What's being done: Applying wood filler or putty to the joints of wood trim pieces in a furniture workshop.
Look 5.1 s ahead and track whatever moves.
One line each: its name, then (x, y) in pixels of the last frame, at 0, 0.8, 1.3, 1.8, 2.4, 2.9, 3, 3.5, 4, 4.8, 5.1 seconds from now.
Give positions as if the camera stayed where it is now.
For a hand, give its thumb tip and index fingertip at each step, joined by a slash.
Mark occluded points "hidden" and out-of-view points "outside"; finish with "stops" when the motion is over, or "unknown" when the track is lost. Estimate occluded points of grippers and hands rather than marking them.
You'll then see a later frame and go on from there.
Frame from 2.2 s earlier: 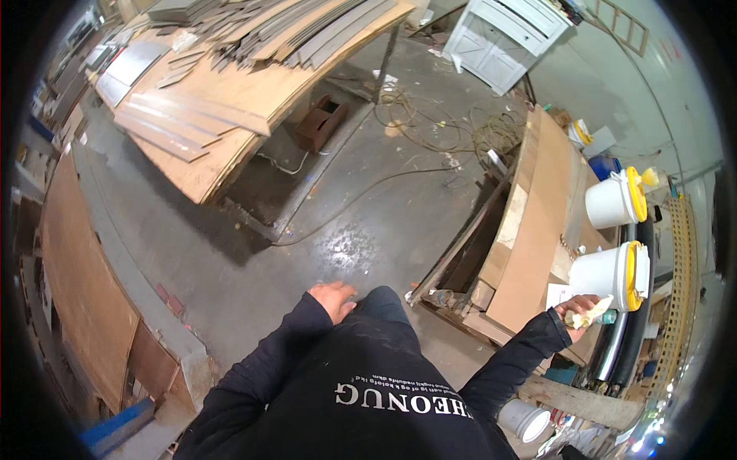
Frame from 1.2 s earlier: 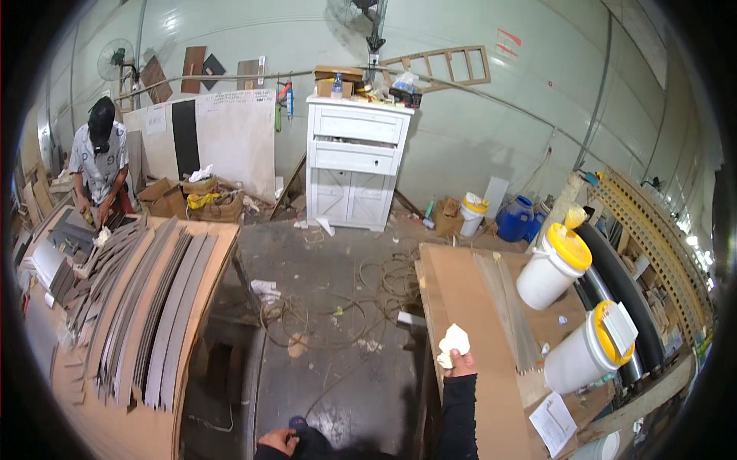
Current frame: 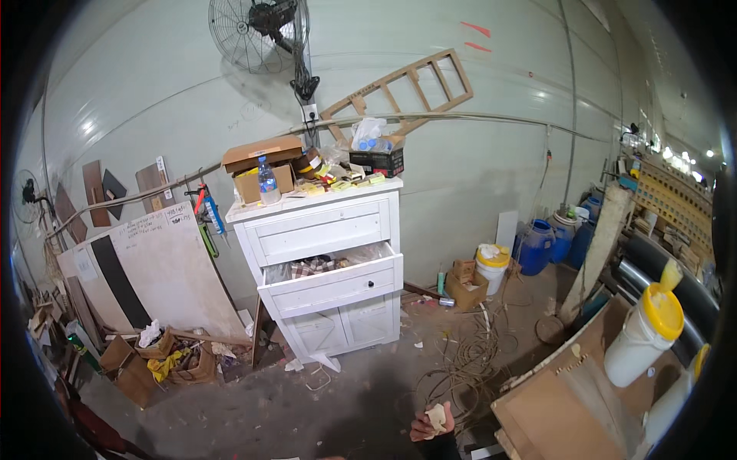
small plastic piping bag of cream-colored glue: (436, 419) (462, 357) (448, 371) outside hidden hidden hidden hidden hidden hidden hidden
thin dark utility knife blade: (296, 197) (296, 197) hidden hidden outside hidden hidden hidden hidden hidden hidden
left hand: (337, 456)/(344, 456) (297, 237)/(296, 233) (294, 214)/(294, 203) unknown
right hand: (449, 404)/(431, 408) (476, 348)/(455, 354) (470, 376)/(456, 360) outside unknown

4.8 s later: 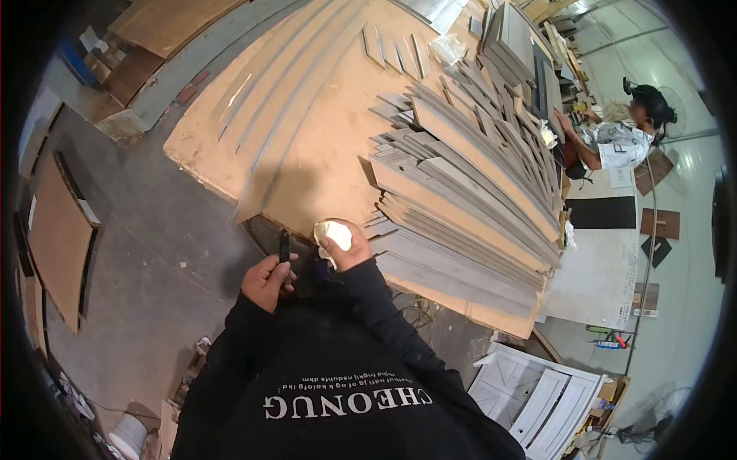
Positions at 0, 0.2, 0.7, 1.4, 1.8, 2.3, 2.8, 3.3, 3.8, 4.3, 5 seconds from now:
small plastic piping bag of cream-colored glue: (333, 238) (338, 240) (339, 247) (336, 246) (335, 244) (335, 247) (368, 253) (410, 282) (419, 289) (420, 283) (438, 281)
thin dark utility knife blade: (284, 247) (301, 238) (318, 233) (317, 232) (318, 230) (320, 224) (313, 232) (306, 213) (313, 216) (311, 226) (282, 262)
left hand: (285, 263)/(294, 260) (296, 256)/(296, 242) (312, 254)/(313, 230) (308, 253)/(312, 236) (306, 252)/(313, 237) (308, 249)/(315, 231) (300, 260)/(308, 242) (294, 227)/(294, 216) (296, 231)/(305, 220) (295, 238)/(305, 228) (279, 264)/(281, 261)
right hand: (323, 238)/(330, 222) (333, 245)/(342, 225) (337, 250)/(343, 231) (336, 250)/(341, 233) (335, 248)/(340, 232) (336, 250)/(339, 236) (367, 256)/(372, 239) (421, 289)/(409, 260) (432, 292)/(420, 264) (435, 287)/(420, 259) (448, 283)/(438, 262)

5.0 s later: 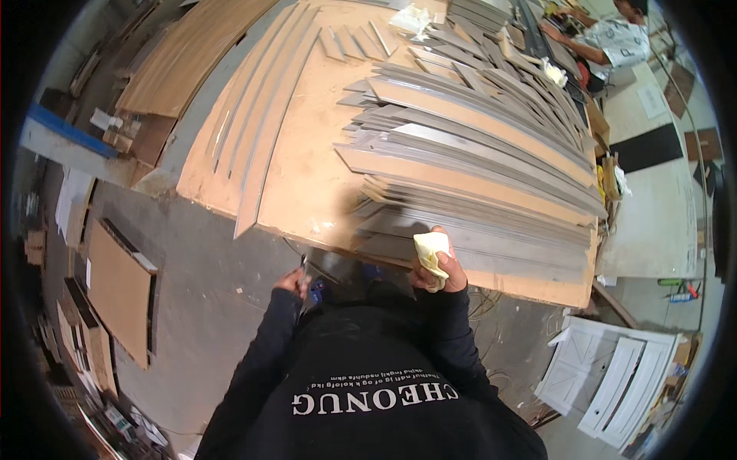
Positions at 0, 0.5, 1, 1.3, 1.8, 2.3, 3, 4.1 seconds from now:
small plastic piping bag of cream-colored glue: (432, 254) (423, 238) (435, 229) (428, 226) (428, 216) (423, 213) (289, 217) (120, 122)
thin dark utility knife blade: (303, 266) (317, 264) (308, 218) (340, 250) (315, 262) (307, 254) (265, 279) (111, 132)
left hand: (299, 268)/(302, 266) (310, 261)/(312, 253) (302, 241)/(301, 228) (322, 264)/(328, 251) (316, 275)/(315, 268) (310, 258)/(310, 257) (267, 289)/(262, 284) (106, 141)/(105, 134)
right hand: (440, 254)/(432, 234) (430, 237)/(416, 215) (445, 230)/(426, 207) (441, 225)/(422, 202) (440, 210)/(420, 189) (433, 209)/(415, 186) (299, 199)/(275, 191) (127, 109)/(116, 115)

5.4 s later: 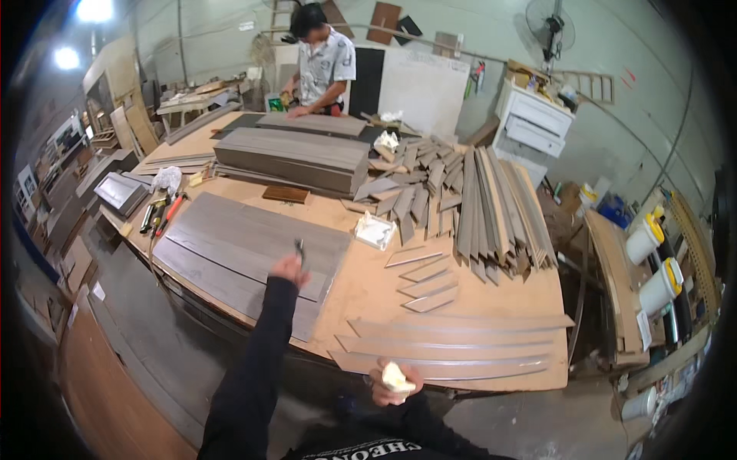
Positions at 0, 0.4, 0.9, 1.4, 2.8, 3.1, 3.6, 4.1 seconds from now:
small plastic piping bag of cream-colored glue: (396, 378) (385, 333) (308, 281) (329, 270) (534, 355) stops
thin dark utility knife blade: (301, 252) (321, 204) stops
left hand: (296, 264)/(298, 262) (339, 304)/(342, 299) (298, 291)/(314, 276) (313, 262)/(334, 264) (536, 361)/(536, 352) stops
right hand: (411, 365)/(385, 367) (412, 328)/(384, 317) (308, 298)/(322, 279) (260, 304)/(321, 273) (554, 372)/(559, 369) stops

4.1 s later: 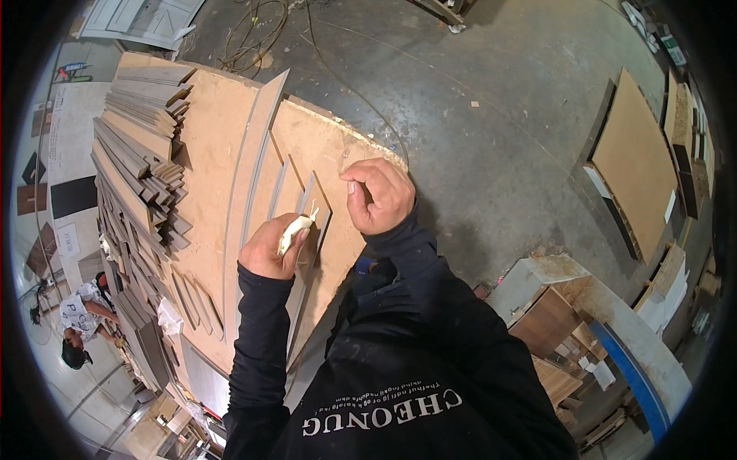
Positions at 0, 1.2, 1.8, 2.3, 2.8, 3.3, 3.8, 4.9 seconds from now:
small plastic piping bag of cream-colored glue: (295, 231) (279, 312) (276, 356) (277, 380) (275, 394) (273, 395) (268, 405) (274, 208)
left hand: (303, 231)/(296, 218) (285, 309)/(277, 302) (278, 354)/(272, 348) (279, 377)/(273, 374) (277, 391)/(271, 389) (275, 391)/(269, 390) (271, 400)/(266, 398) (280, 206)/(274, 198)
right hand: (357, 182)/(353, 176) (366, 169)/(359, 162) (378, 144)/(373, 136) (385, 129)/(380, 118) (390, 119)/(388, 108) (388, 124)/(385, 112) (382, 136)/(378, 127) (353, 191)/(344, 183)

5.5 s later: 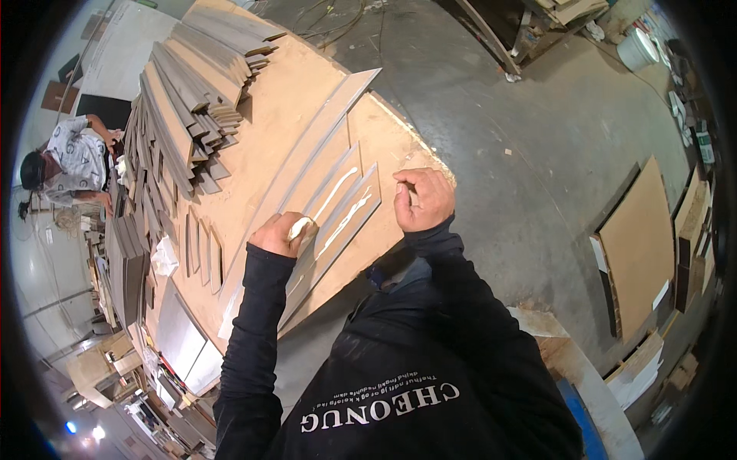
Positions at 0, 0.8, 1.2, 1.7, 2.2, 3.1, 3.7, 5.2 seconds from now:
small plastic piping bag of cream-colored glue: (299, 227) (255, 309) (247, 333) (241, 344) (230, 269) (309, 158) (267, 236) (209, 302)
left hand: (302, 229)/(300, 220) (259, 307)/(254, 305) (251, 330)/(247, 329) (244, 342)/(240, 342) (238, 266)/(234, 261) (317, 159)/(310, 156) (273, 237)/(269, 233) (218, 300)/(216, 296)
right hand: (407, 187)/(404, 177) (415, 178)/(411, 169) (424, 171)/(421, 160) (429, 167)/(427, 157) (413, 181)/(410, 173) (405, 195)/(398, 188) (412, 188)/(405, 181) (425, 172)/(418, 163)

